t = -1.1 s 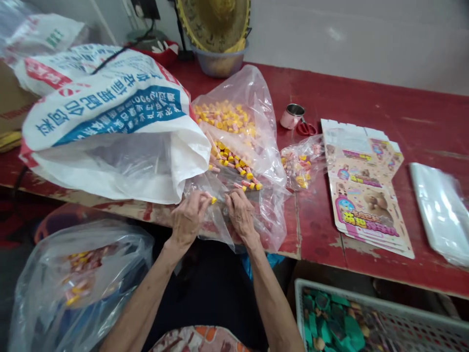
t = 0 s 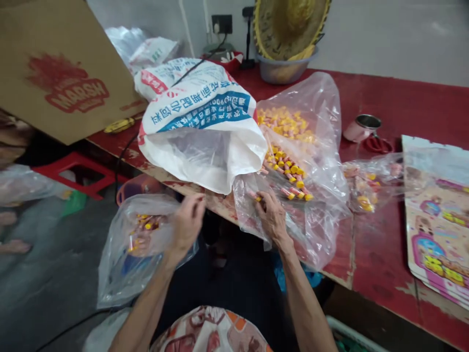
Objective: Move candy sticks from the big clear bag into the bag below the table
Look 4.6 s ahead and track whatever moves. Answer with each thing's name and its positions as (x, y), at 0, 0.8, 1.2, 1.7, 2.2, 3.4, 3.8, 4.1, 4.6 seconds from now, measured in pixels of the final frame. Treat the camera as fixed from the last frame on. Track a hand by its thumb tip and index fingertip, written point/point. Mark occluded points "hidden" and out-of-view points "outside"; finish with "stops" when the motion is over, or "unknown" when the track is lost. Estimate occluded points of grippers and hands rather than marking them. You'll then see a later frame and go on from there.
pink candy stick with yellow cap: (256, 197) (283, 194) hidden hidden hidden hidden hidden hidden hidden
pink candy stick with yellow cap: hidden hidden hidden hidden hidden (300, 192) (267, 193) hidden hidden
left hand: (201, 203)/(204, 197) (257, 188)/(259, 185) (260, 194)/(267, 187) (153, 223)/(152, 225) (205, 159)/(205, 154) (276, 179)/(282, 170) (265, 189)/(272, 185) (267, 194)/(278, 179) (262, 197)/(266, 185)
right hand: (257, 199)/(254, 195) (283, 194)/(284, 186) (280, 193)/(278, 188) (265, 199)/(260, 192) (270, 197)/(264, 190) (294, 193)/(291, 188) (279, 200)/(278, 184) (293, 200)/(295, 185) (287, 196)/(285, 188)

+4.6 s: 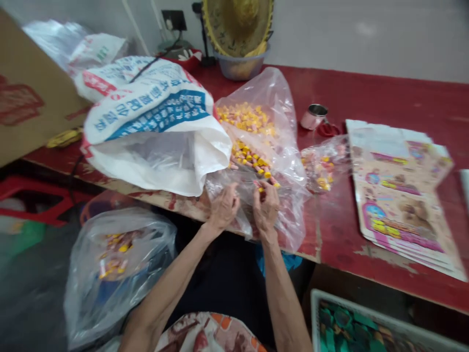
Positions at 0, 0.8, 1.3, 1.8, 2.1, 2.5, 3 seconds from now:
pink candy stick with yellow cap: (260, 188) (243, 196) (240, 194) (231, 195) hidden hidden hidden
left hand: (236, 194)/(239, 182) (125, 236)/(119, 230) (238, 198)/(235, 184) (230, 192)/(231, 193) (239, 194)/(240, 197) (241, 196)/(243, 197) (238, 194)/(241, 196)
right hand: (258, 190)/(257, 183) (240, 196)/(238, 191) (241, 196)/(237, 188) (247, 194)/(241, 186) (249, 193)/(240, 192) (266, 182)/(264, 174) (262, 180)/(260, 176)

